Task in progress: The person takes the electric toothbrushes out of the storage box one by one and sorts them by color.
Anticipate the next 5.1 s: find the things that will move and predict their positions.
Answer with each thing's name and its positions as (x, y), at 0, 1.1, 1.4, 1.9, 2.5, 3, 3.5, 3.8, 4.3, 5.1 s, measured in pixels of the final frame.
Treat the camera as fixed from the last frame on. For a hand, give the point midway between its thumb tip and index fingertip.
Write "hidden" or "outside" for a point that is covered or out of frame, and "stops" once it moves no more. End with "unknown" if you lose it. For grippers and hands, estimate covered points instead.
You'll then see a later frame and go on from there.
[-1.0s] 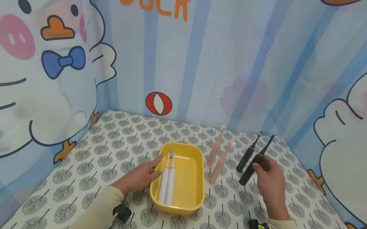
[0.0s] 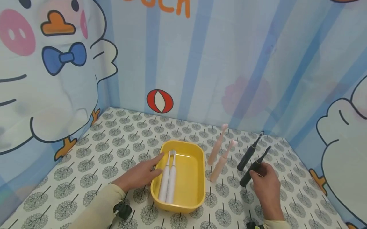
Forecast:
right hand: (250, 162) (250, 157) (218, 152) (186, 158) (178, 162) (177, 162) (174, 168) (173, 171) (173, 171) (174, 162)

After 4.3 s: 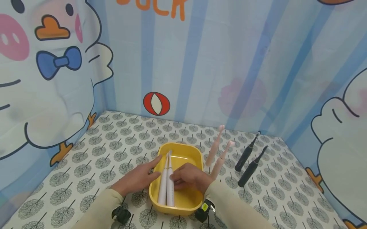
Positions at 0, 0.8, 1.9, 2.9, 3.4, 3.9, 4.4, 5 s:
white electric toothbrush: (170, 180) (170, 176) (204, 170) (287, 160) (283, 160) (279, 161) stops
right hand: (171, 173) (172, 164) (203, 159) (280, 154) (281, 154) (276, 156) (276, 157) (286, 157)

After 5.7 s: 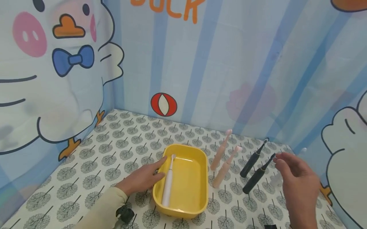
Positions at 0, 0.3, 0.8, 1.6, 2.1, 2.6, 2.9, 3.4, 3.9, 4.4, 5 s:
white electric toothbrush: (169, 181) (169, 181) (169, 181) (169, 181) (169, 181) (169, 181) (167, 180) (168, 180) (169, 180) (173, 174) (183, 168)
right hand: (271, 153) (235, 155) (197, 160) (181, 165) (173, 172) (170, 174) (169, 173) (168, 174) (169, 173) (173, 166) (182, 159)

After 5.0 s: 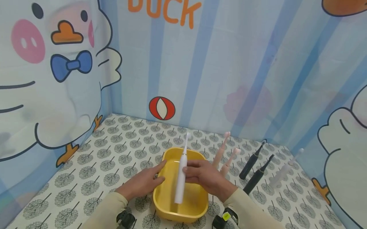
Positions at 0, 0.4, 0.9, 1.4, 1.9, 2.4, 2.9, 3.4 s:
white electric toothbrush: (182, 170) (194, 166) (219, 167) (256, 183) (292, 187) stops
right hand: (182, 162) (192, 157) (212, 163) (247, 176) (283, 181) (288, 184) (287, 187) unknown

